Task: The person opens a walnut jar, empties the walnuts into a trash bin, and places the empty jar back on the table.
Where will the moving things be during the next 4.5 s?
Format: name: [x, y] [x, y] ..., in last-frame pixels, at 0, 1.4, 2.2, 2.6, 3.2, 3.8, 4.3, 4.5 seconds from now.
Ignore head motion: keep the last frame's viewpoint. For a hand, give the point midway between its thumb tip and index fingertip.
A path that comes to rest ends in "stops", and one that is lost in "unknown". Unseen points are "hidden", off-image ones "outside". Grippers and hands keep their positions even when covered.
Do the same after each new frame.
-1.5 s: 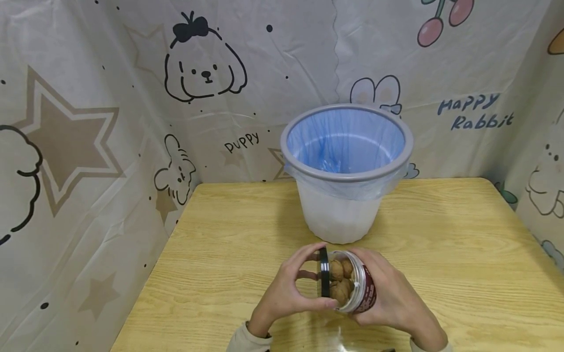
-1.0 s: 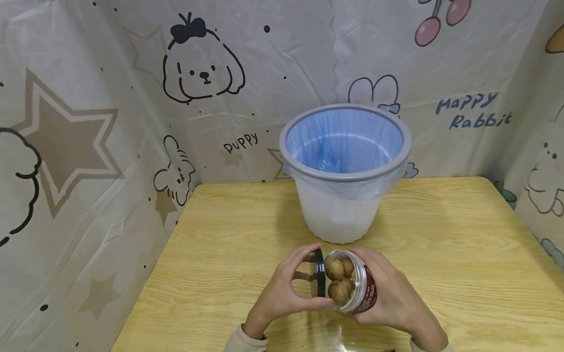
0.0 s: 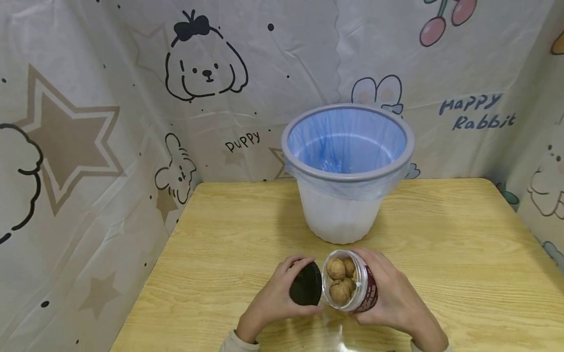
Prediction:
left hand: [317, 280] [315, 285] [313, 283] [313, 283] [313, 283] [313, 272] [306, 251] [304, 243]

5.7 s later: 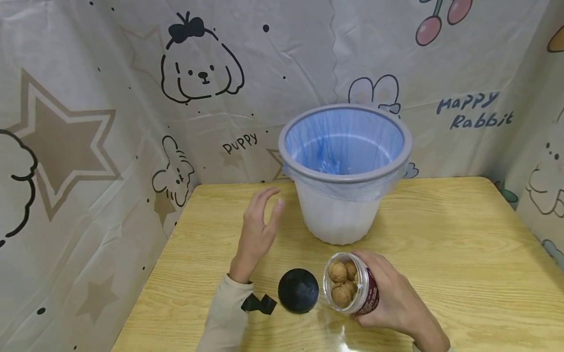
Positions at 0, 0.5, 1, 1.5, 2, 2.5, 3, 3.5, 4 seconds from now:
left hand: [281, 195] [281, 185] [284, 171] [289, 159] [301, 146] [298, 148] [301, 151] stops

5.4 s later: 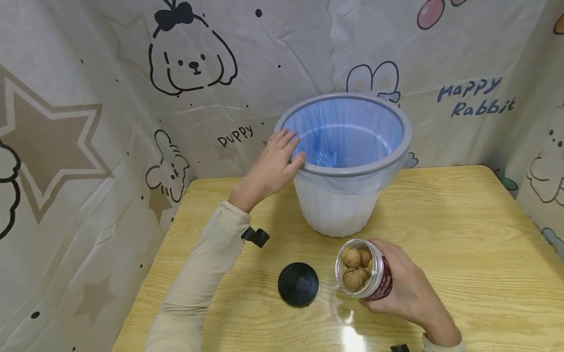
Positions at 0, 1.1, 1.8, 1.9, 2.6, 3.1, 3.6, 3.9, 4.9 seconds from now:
clear plastic jar with dark red label: [364, 270] [372, 257] [377, 246] [378, 244] [384, 232] [391, 226] [398, 219] [402, 212] [409, 195]
bunch of brown walnuts: [356, 268] [365, 254] [370, 242] [371, 240] [378, 228] [384, 222] [391, 215] [395, 208] [400, 192]
right hand: [362, 268] [369, 257] [374, 245] [375, 243] [381, 233] [389, 226] [395, 219] [398, 213] [405, 197]

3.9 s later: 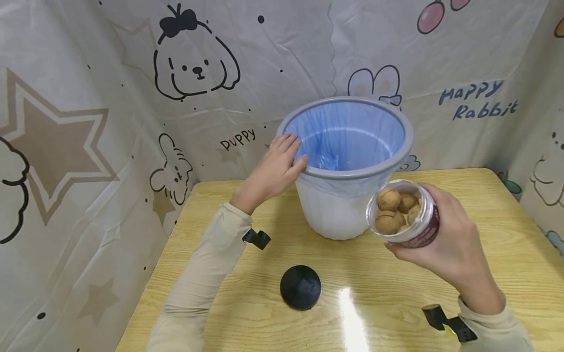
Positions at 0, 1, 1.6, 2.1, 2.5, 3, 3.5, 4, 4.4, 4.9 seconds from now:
clear plastic jar with dark red label: [404, 214] [410, 198] [419, 180] [423, 140] [413, 108] [379, 111] [376, 114] stops
bunch of brown walnuts: [397, 210] [401, 194] [410, 176] [413, 139] [404, 107] [369, 111] [365, 115] [363, 116] stops
right hand: [399, 215] [406, 199] [415, 183] [418, 147] [408, 117] [376, 116] [375, 118] stops

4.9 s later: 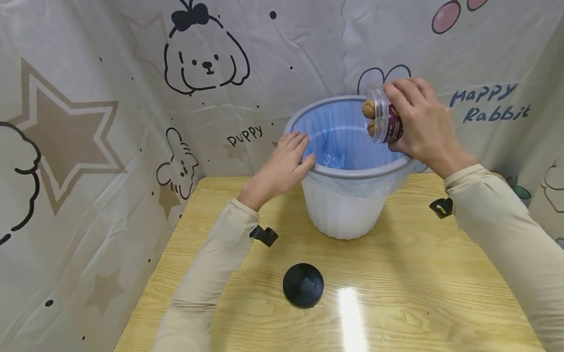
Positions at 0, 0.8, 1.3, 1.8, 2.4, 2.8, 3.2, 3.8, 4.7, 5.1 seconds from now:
clear plastic jar with dark red label: [385, 115] [385, 116] [384, 116] [382, 118] [376, 120] [374, 121] stops
bunch of brown walnuts: [370, 115] [377, 126] [377, 125] hidden hidden hidden hidden [361, 138] hidden hidden
right hand: [383, 117] [383, 116] [382, 116] [383, 113] [375, 114] [374, 110] [373, 112] [368, 114] [370, 113] [372, 120]

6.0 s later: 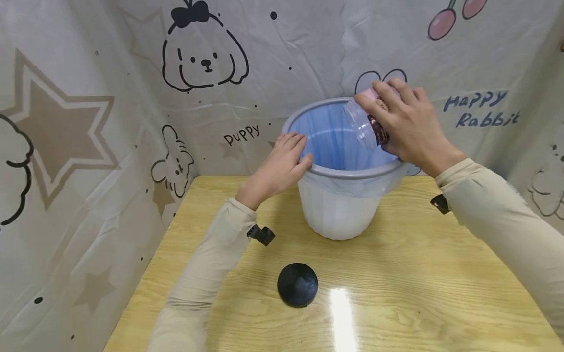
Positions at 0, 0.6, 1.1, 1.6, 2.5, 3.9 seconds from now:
clear plastic jar with dark red label: [370, 120] [373, 118] [373, 122] [372, 123] [397, 105] [416, 270]
right hand: [368, 113] [372, 108] [376, 115] [375, 117] [394, 114] [410, 268]

